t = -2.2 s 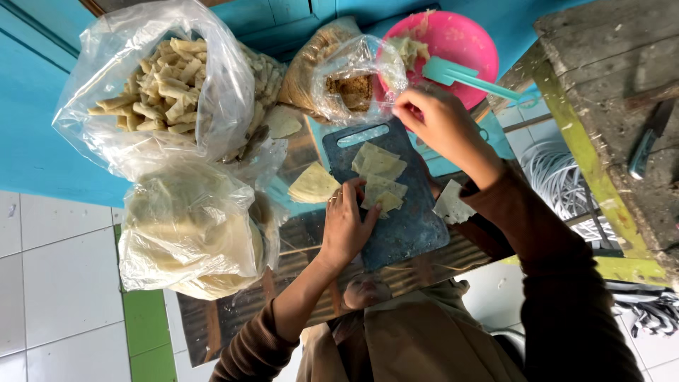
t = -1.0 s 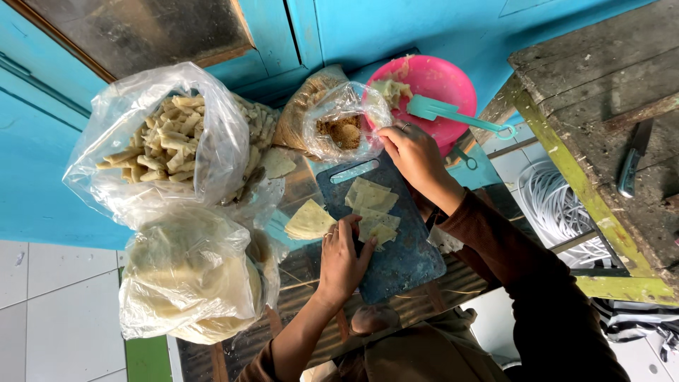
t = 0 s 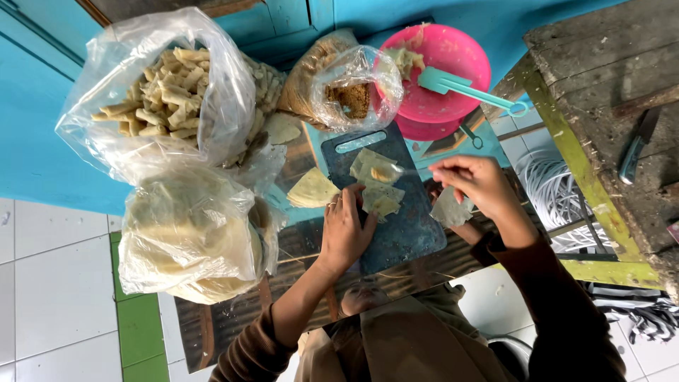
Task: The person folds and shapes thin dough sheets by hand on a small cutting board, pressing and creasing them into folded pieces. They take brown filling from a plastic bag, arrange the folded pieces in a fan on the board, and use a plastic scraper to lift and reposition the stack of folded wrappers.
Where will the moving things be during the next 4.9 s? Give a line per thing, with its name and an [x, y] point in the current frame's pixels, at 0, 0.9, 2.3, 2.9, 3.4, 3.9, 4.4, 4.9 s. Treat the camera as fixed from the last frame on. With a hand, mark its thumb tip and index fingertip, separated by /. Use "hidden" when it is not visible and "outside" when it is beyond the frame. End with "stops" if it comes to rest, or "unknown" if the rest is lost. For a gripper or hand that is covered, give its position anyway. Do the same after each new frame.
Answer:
small spoon: [405, 172] [417, 192] [389, 125] stops
thin dough wrapper: [382, 199] [385, 199] [377, 204] [375, 206] [371, 205] [368, 203] [370, 206] [370, 213]
left hand: [373, 215]/[361, 189] [373, 213]/[362, 187] [375, 223]/[373, 217] [367, 211]/[367, 205] [368, 218]/[368, 209] [369, 210]/[362, 207] [372, 219]/[366, 209] [369, 220]/[361, 218]
right hand: [440, 175]/[433, 167] [457, 189]/[447, 185] [396, 207]/[387, 200] [383, 208]/[383, 200] [381, 222]/[375, 207] [374, 209]/[377, 201] [382, 217]/[379, 207] [377, 221]/[382, 212]

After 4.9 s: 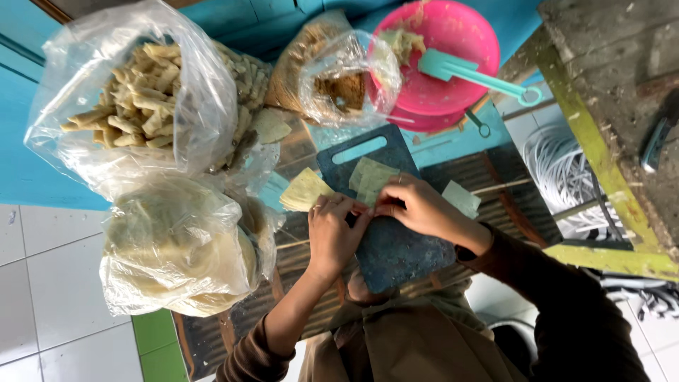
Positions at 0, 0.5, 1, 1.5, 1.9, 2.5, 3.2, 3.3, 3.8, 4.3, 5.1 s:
small spoon: [386, 116] [386, 116] [386, 116] [386, 116] [387, 106] [389, 95] [367, 91] [363, 91] [371, 84] [365, 88] [404, 173]
thin dough wrapper: [370, 206] [372, 205] [371, 199] [378, 186] [308, 82] hidden hidden hidden hidden hidden hidden
left hand: [370, 213]/[362, 212] [372, 211]/[364, 210] [359, 199]/[353, 188] [370, 203]/[356, 192] [378, 191]/[371, 187] [374, 190]/[367, 180] [363, 195]/[352, 183] [364, 194]/[354, 183] [369, 191]/[359, 180] [369, 188]/[360, 175] [370, 195]/[354, 175]
right hand: [378, 214]/[383, 205] [380, 211]/[383, 204] [395, 205]/[375, 191] [396, 190]/[383, 174] [330, 95]/[344, 94] [393, 98]/[398, 87] [385, 111]/[376, 92] [381, 115]/[371, 92] [392, 91]/[384, 81] [371, 88]/[365, 79] [420, 177]/[410, 168]

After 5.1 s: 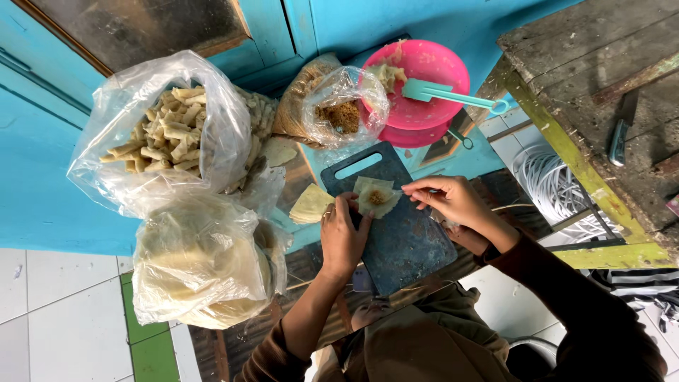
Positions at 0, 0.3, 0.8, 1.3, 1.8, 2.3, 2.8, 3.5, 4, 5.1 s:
small spoon: [401, 192] [401, 195] [403, 197] [361, 120] [384, 128] stops
left hand: [371, 215]/[355, 197] [372, 215]/[356, 198] [367, 216]/[356, 199] [371, 217]/[359, 199] [369, 229]/[358, 209] [368, 223]/[367, 217] [366, 211]/[358, 204] [363, 211]/[361, 203] [362, 206]/[348, 196] [368, 207]/[361, 207]
right hand: [416, 195]/[406, 187] [422, 197]/[408, 188] [424, 198]/[412, 188] [366, 124]/[362, 109] [392, 209]/[395, 193] [384, 210]/[385, 197] [381, 210]/[382, 197] [386, 214]/[385, 205] [383, 201]/[384, 195] [385, 209]/[382, 201]

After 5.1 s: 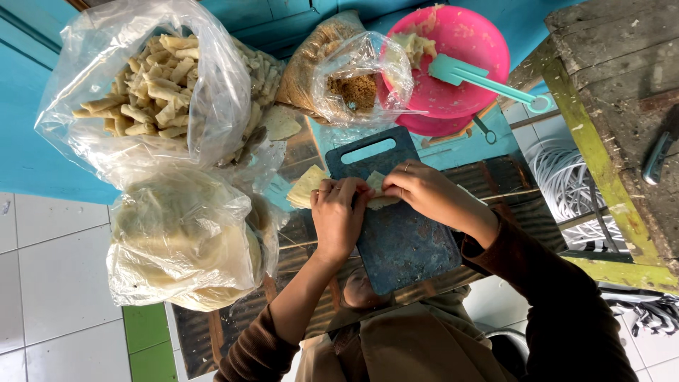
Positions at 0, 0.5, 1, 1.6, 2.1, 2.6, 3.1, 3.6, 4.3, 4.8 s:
small spoon: [403, 111] [403, 111] [403, 111] hidden hidden [391, 94] [376, 85] [413, 144] [405, 186] [401, 187]
thin dough wrapper: [377, 187] [376, 182] [378, 180] [368, 127] hidden hidden hidden hidden hidden hidden
left hand: [372, 190]/[363, 189] [369, 185]/[359, 181] [371, 194]/[357, 189] [379, 181]/[372, 178] [382, 180]/[375, 167] [379, 183]/[370, 171] [378, 185]/[369, 172] [385, 194]/[369, 169] [385, 195]/[362, 168] [357, 180]/[354, 167]
right hand: [389, 194]/[387, 186] [397, 188]/[384, 181] [394, 188]/[383, 176] [381, 124]/[380, 119] [334, 40]/[352, 37] [404, 102]/[401, 89] [379, 83]/[379, 80] [421, 149]/[417, 139] [416, 194]/[412, 184] [411, 191]/[404, 181]

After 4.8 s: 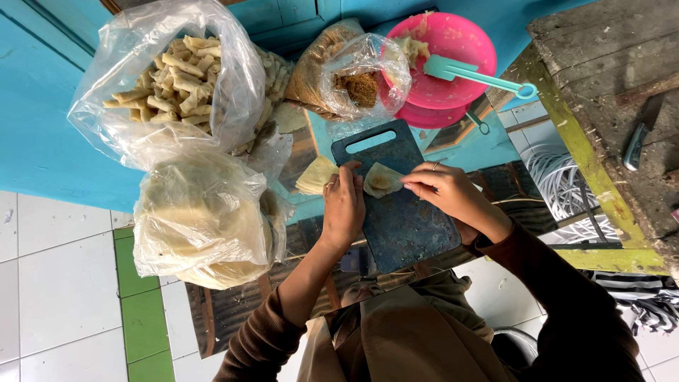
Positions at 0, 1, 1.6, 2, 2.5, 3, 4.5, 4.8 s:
small spoon: [401, 183] [385, 104] stops
left hand: [359, 178]/[356, 166] [377, 204]/[368, 179] [372, 183]/[368, 181] [369, 183]/[374, 179] [374, 184]/[366, 184] [373, 195]/[371, 190] [368, 178]/[358, 168] [380, 185]/[368, 159]
right hand: [410, 186]/[403, 177] [397, 186]/[404, 177] [385, 194]/[386, 183] [390, 183]/[389, 176] [387, 184]/[389, 179] [386, 196]/[388, 187] [397, 187]/[384, 173] [399, 179]/[392, 164]

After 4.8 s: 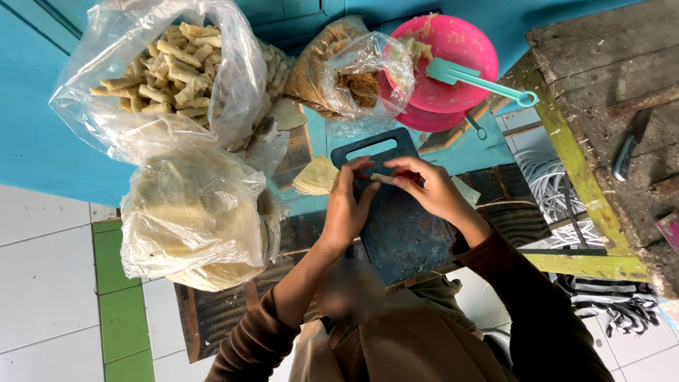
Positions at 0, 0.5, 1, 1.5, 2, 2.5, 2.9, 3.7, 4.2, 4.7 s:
thin dough wrapper: [381, 178] [379, 183] [376, 182] [382, 181] [378, 185] [365, 178] [365, 180] [360, 178] stops
left hand: [376, 187]/[365, 160] [379, 190]/[370, 165] [375, 188]/[368, 170] [383, 188]/[377, 176] [379, 191]/[373, 176] [362, 185]/[350, 174] [362, 188]/[351, 177] stops
right hand: [394, 181]/[388, 165] [393, 186]/[389, 179] [411, 163]/[422, 146] [444, 87]/[422, 75] [441, 87]/[419, 87] [387, 164]/[365, 170] [387, 164]/[372, 174] [389, 168]/[367, 173] stops

